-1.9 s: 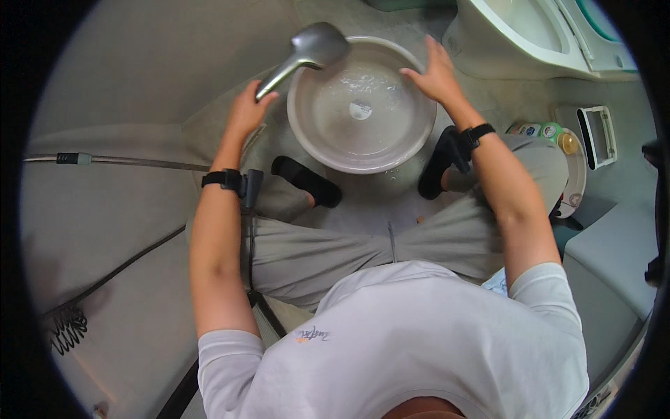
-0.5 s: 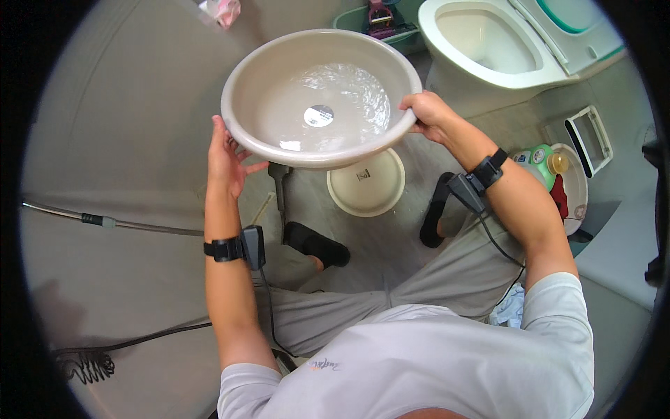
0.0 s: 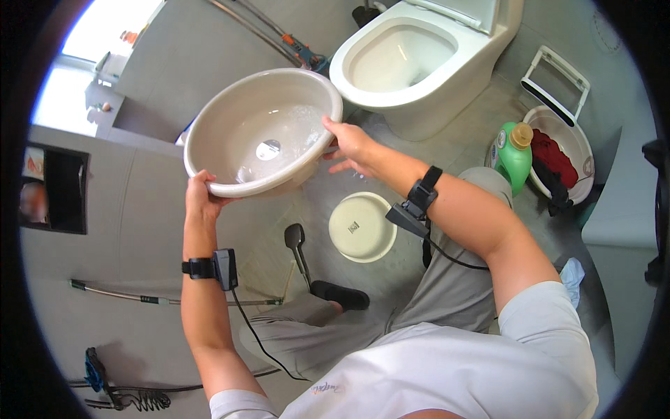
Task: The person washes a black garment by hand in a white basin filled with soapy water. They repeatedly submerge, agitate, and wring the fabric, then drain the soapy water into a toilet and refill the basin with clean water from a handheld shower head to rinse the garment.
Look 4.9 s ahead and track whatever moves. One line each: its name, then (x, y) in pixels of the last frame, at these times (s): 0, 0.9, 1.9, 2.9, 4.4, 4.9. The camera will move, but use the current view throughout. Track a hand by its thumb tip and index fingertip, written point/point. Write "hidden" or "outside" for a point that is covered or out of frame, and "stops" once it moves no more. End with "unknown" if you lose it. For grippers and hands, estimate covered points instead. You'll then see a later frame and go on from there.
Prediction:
large white plastic basin: (264, 133) (349, 28) (263, 90) (333, 224) stops
gray handheld shower head: (297, 247) (297, 247) (297, 247) (297, 247) (290, 240) (284, 239)
black garment: (552, 191) (552, 191) (552, 191) (554, 159) (342, 225) (342, 225)
left hand: (214, 177)/(214, 170) (307, 30)/(289, 9) (226, 158)/(222, 149) (303, 266)/(294, 257) (300, 269)/(295, 268) (289, 260)/(284, 262)
right hand: (322, 124)/(323, 136) (353, 205)/(347, 203) (479, 119)/(469, 110) (560, 160)/(566, 157) (352, 205)/(348, 202) (348, 215)/(338, 214)

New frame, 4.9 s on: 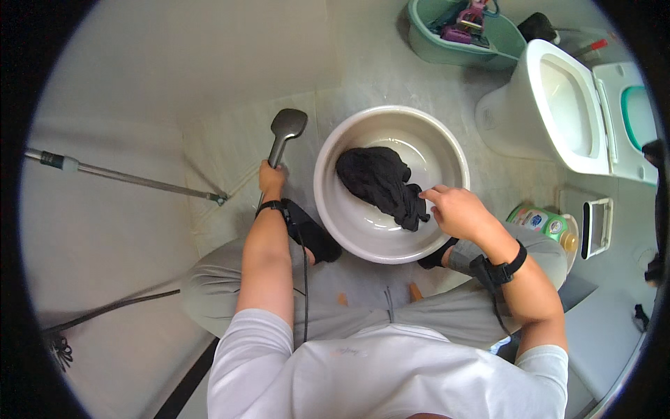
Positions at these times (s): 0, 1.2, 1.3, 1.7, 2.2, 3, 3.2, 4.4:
gray handheld shower head: (283, 135) (383, 119) (390, 121) (394, 126) (395, 135) (393, 139) stops
left hand: (278, 167)/(270, 165) (300, 165)/(304, 103) (147, 140)/(118, 102) unknown
right hand: (437, 211)/(423, 198) (411, 194)/(410, 154) (416, 191)/(414, 155) (418, 196)/(418, 155) (416, 197)/(409, 157) (418, 200)/(411, 161) stops

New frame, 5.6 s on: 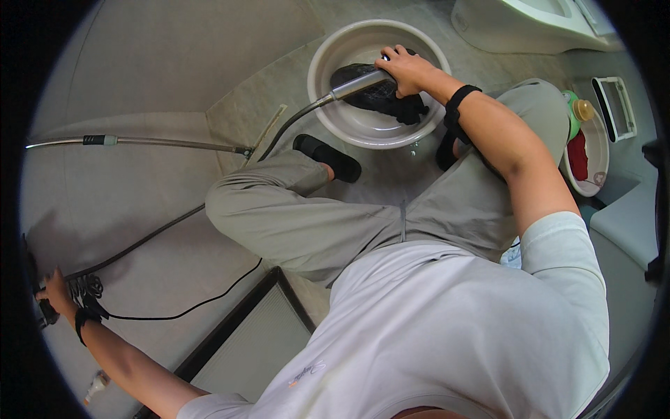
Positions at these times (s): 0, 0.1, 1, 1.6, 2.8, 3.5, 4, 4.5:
gray handheld shower head: (377, 78) (377, 78) (385, 86) (384, 85) (382, 98) (371, 93) (379, 73) (324, 78)
left hand: (56, 266)/(45, 272) (55, 266)/(45, 274) (53, 265)/(44, 273) (53, 264)/(44, 270) (54, 266)/(44, 273) (66, 207)/(58, 206) (359, 111)/(346, 91) (322, 100)/(315, 103)
right hand: (401, 93)/(377, 65) (401, 93)/(376, 66) (401, 96)/(385, 76) (398, 93)/(387, 75) (394, 106)/(385, 91) (387, 98)/(374, 79) (360, 91)/(355, 79) (416, 40)/(407, 23)

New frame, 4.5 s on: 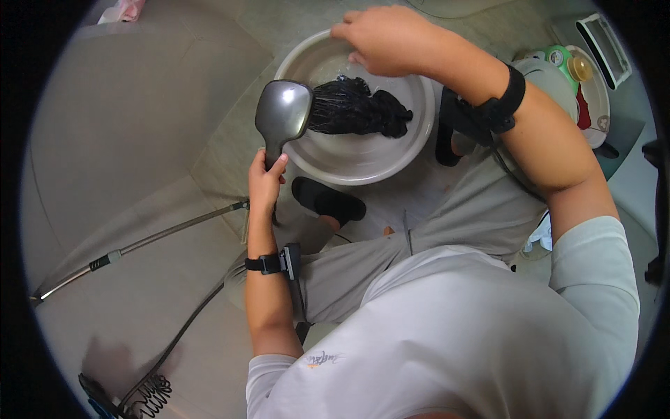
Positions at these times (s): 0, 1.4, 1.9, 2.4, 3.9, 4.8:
left hand: (285, 154)/(280, 157) (286, 143)/(285, 151) stops
right hand: (360, 56)/(341, 36) (380, 177)/(363, 168) stops

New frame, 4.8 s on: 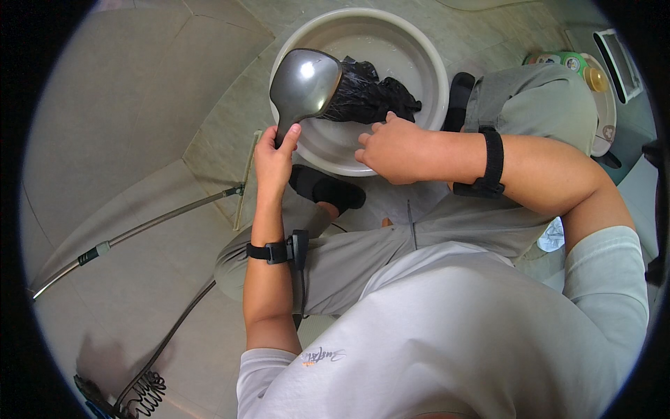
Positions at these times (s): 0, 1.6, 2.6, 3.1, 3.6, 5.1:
gray handheld shower head: (295, 103) (297, 105) (297, 103) (301, 104) (323, 109) (294, 107)
left hand: (295, 126)/(293, 134) (297, 127)/(293, 135) (297, 126)/(297, 132) (300, 128)/(301, 133) (316, 137)/(312, 141) (295, 128)/(286, 137)
right hand: (393, 169)/(374, 157) (392, 170)/(372, 158) (392, 169)/(372, 158) (396, 196)/(386, 187) (388, 191)/(377, 181) (389, 192)/(378, 179)

